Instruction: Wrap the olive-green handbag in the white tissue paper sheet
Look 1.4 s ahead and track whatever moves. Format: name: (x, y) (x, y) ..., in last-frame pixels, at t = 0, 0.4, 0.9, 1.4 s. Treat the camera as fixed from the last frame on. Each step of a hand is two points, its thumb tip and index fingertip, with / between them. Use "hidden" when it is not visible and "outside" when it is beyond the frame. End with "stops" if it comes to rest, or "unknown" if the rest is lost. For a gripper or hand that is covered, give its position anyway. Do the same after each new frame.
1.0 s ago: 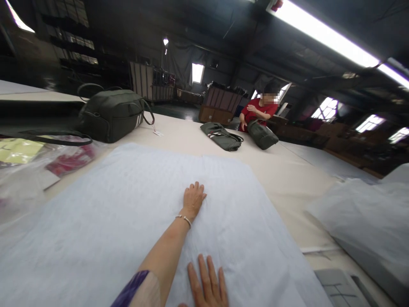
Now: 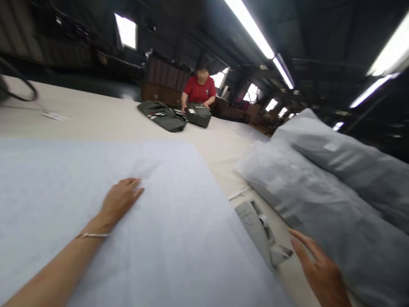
right hand: (295, 243)/(292, 233) (284, 237)/(283, 246) unknown

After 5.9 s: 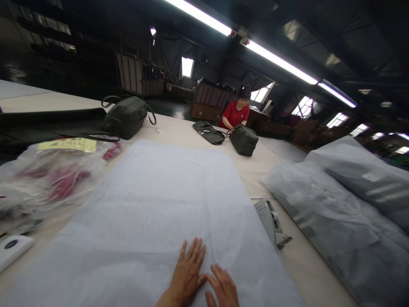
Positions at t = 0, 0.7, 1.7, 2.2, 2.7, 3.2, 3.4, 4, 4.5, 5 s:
left hand: (204, 274)/(206, 248) (203, 270)/(206, 247) (198, 262)/(202, 246) (199, 263)/(203, 247) (200, 267)/(205, 248) (202, 270)/(205, 248) (203, 270)/(205, 248) (203, 269)/(205, 247) (199, 273)/(198, 246) (186, 259)/(187, 235)

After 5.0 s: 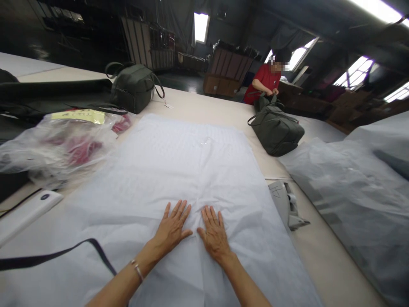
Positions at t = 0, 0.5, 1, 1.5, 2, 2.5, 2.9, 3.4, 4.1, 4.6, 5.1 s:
white tissue paper sheet: (182, 205) (182, 205) (172, 226) (162, 244) (158, 243) (158, 243) (158, 243) (150, 251) (137, 288) stops
left hand: (190, 225)/(192, 205) (200, 203)/(200, 189) outside outside (175, 298)/(185, 276) (195, 218)/(195, 202) (188, 287)/(198, 262) outside outside outside outside
right hand: (200, 227)/(202, 209) (218, 205)/(219, 194) outside outside outside/(204, 287) (200, 255)/(204, 234) outside/(232, 288) outside outside outside outside/(199, 306)

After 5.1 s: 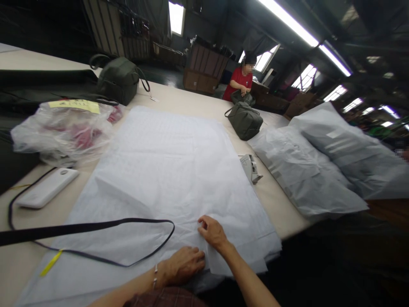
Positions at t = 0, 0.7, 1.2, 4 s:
white tissue paper sheet: (173, 188) (173, 188) (173, 188) (202, 187)
left hand: (200, 269)/(197, 271) (200, 255)/(201, 256) (201, 260)/(199, 263) (212, 262)/(205, 254)
right hand: (202, 228)/(198, 223) (201, 236)/(197, 225) (203, 243)/(199, 230) unknown

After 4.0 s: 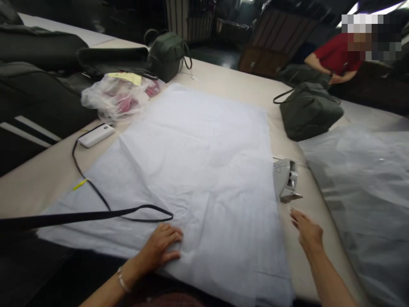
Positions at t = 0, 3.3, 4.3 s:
left hand: (183, 254)/(181, 242) (195, 216)/(195, 199) (203, 220)/(197, 200)

